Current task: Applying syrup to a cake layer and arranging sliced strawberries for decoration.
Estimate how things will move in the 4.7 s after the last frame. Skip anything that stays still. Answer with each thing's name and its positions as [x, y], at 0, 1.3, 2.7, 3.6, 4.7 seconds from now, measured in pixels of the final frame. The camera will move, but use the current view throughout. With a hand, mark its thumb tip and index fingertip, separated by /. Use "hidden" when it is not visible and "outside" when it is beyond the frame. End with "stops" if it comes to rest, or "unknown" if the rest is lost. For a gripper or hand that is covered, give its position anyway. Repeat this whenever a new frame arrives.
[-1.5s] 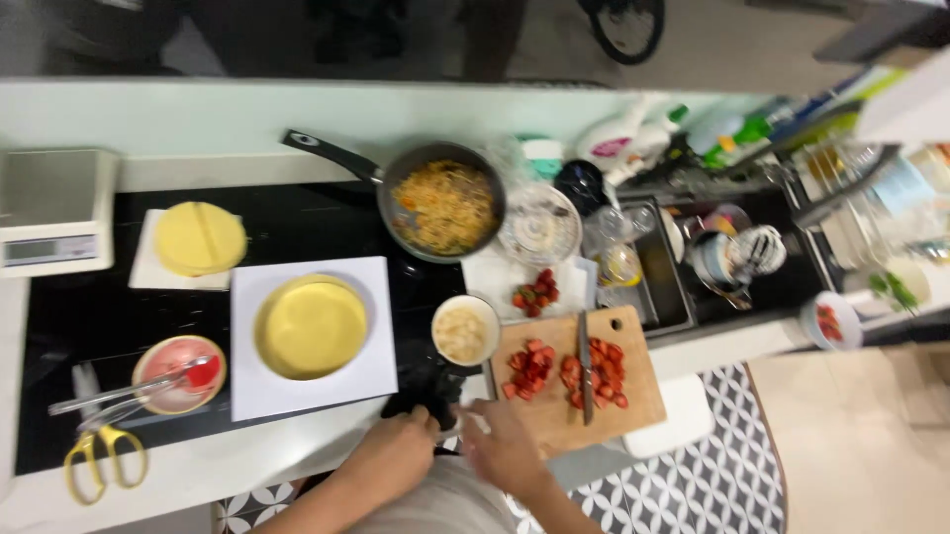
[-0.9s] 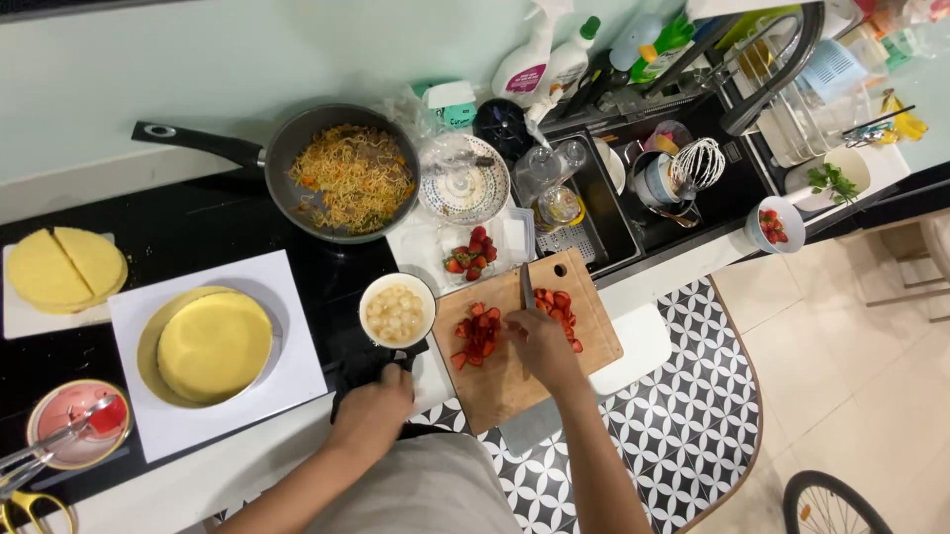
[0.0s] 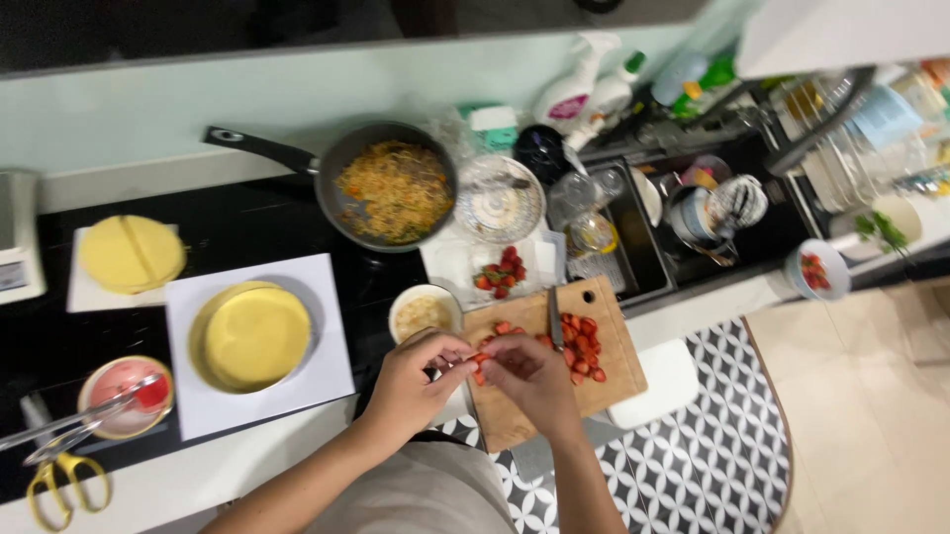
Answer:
cake ring with sponge on white square board: [254, 340] [254, 340] [254, 340] [254, 340] [274, 334]
strawberry slice: [479, 357] [328, 337] [363, 337] [319, 349] hidden
strawberry slice: hidden hidden hidden [344, 346] [319, 345]
left hand: [469, 365]/[464, 351] [318, 333]/[319, 332] [346, 351]/[344, 332] [311, 356]/[312, 359] [311, 350]/[306, 349]
right hand: [490, 362]/[492, 349] [327, 361]/[333, 330] [373, 341]/[368, 330] [352, 345]/[349, 329] [340, 375]/[347, 334]

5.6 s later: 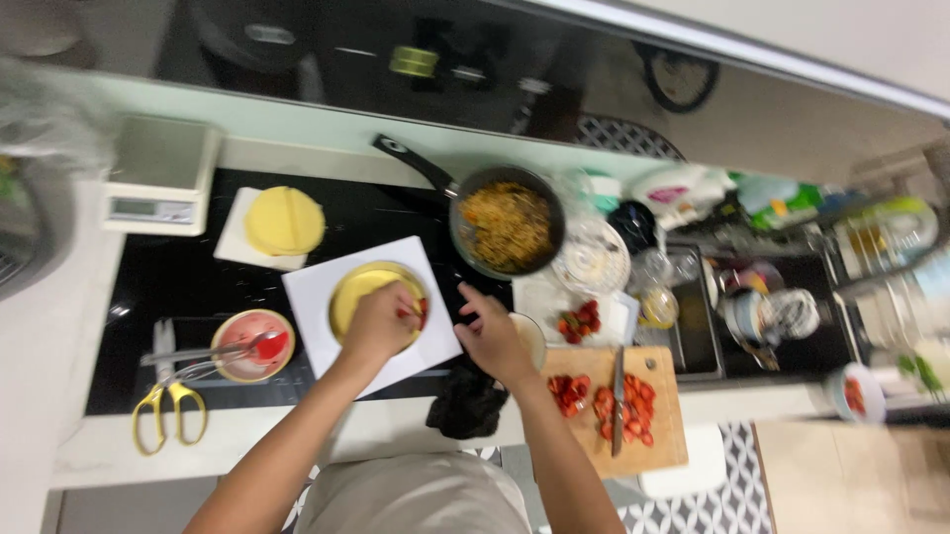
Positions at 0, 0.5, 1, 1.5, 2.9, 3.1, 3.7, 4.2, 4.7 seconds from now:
strawberry slice: [420, 311] hidden hidden hidden hidden hidden [379, 295] stops
strawberry slice: hidden hidden [587, 360] [532, 383] [386, 314] [383, 314] [371, 312] stops
strawberry slice: hidden hidden [603, 352] [566, 347] [428, 327] [415, 322] [385, 333] hidden hidden
left hand: [419, 323]/[413, 312] [578, 358]/[579, 353] [549, 393]/[563, 380] [523, 392]/[524, 382] [398, 323]/[398, 314] [400, 317]/[396, 306] [385, 330]/[383, 324] [394, 326]/[400, 326] [399, 316]/[392, 310]
right hand: [471, 331]/[471, 291] [591, 373]/[586, 358] [606, 354]/[604, 345] [569, 349]/[564, 337] [438, 327]/[434, 317] [427, 322]/[430, 315] [440, 305]/[435, 289] [431, 285]/[421, 275] [499, 295]/[500, 276]

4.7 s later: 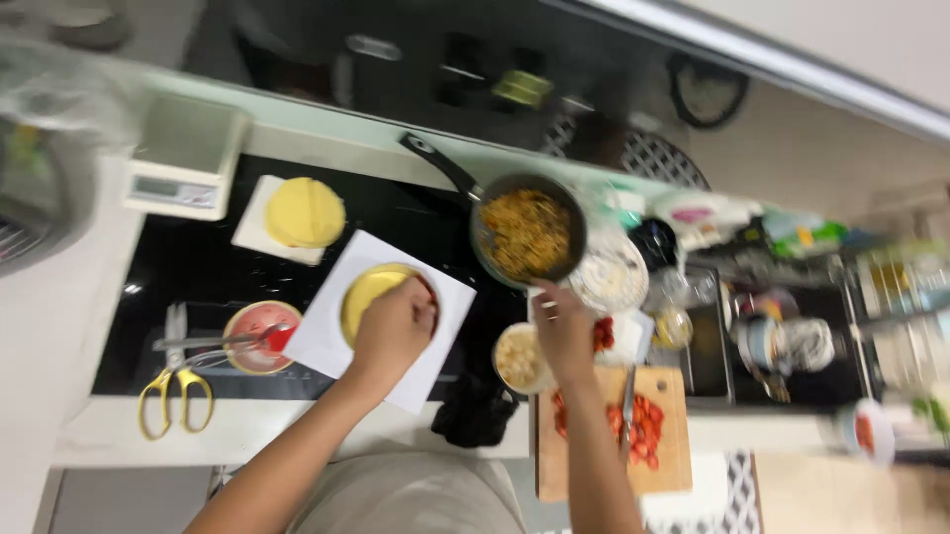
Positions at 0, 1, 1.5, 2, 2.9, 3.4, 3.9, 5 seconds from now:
cake ring with sponge on white square board: [384, 310] [384, 310] [384, 310] [384, 310] [384, 310] [384, 310] [405, 312] [384, 297]
strawberry slice: hidden hidden [694, 360] [534, 322] hidden hidden [409, 323] [409, 323]
strawberry slice: hidden hidden hidden [519, 344] [474, 321] [449, 324] [416, 330] [428, 324]
left hand: [436, 314]/[430, 307] [600, 389]/[592, 386] [609, 368]/[608, 376] [482, 322]/[488, 329] [425, 344]/[435, 341] [439, 328]/[436, 321] [417, 331]/[413, 329] [418, 319]/[421, 309]
right hand: [533, 302]/[535, 284] [602, 404]/[613, 388] [599, 403]/[604, 396] [523, 349]/[521, 337] [483, 329]/[480, 317] [462, 338]/[462, 332] [439, 388]/[441, 388] [469, 344]/[474, 334]

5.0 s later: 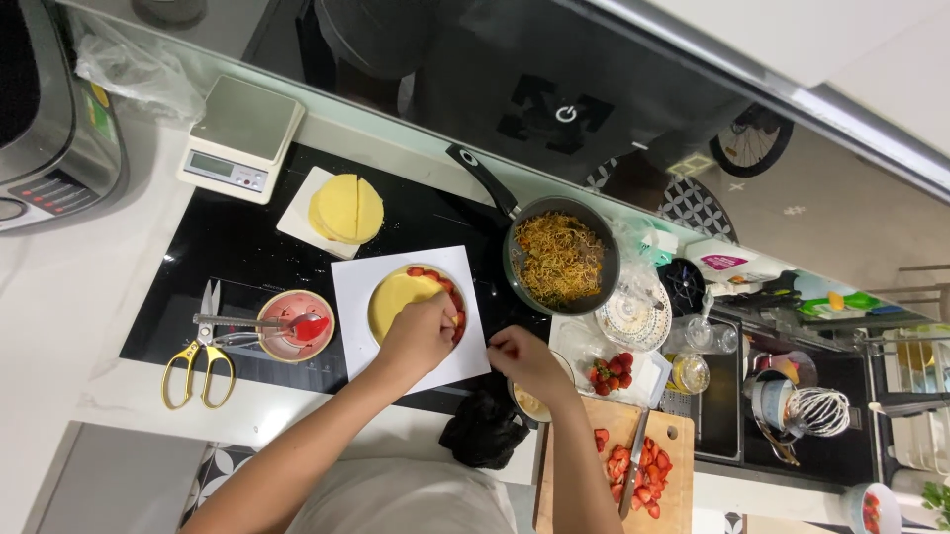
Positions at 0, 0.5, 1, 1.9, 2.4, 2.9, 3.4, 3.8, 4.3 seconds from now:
strawberry slice: [456, 332] [482, 327] [463, 316] [445, 331] hidden hidden hidden hidden hidden
strawberry slice: hidden hidden hidden hidden hidden hidden hidden [619, 421] [454, 309]
strawberry slice: hidden hidden hidden hidden hidden hidden hidden [630, 409] [603, 428]
left hand: [447, 326]/[451, 317] [473, 329]/[475, 320] [451, 320]/[453, 313] [437, 338]/[446, 326] [566, 415]/[566, 413] [578, 434]/[595, 423] [583, 446]/[593, 438] [612, 415]/[614, 405] [454, 313]/[454, 308]
right hand: [490, 357]/[495, 349] [485, 337]/[485, 313] [465, 326]/[464, 317] [610, 384]/[620, 376] [630, 430]/[629, 420] [631, 424]/[627, 396] [623, 425]/[625, 410] [627, 419]/[631, 409] [587, 422]/[595, 415]

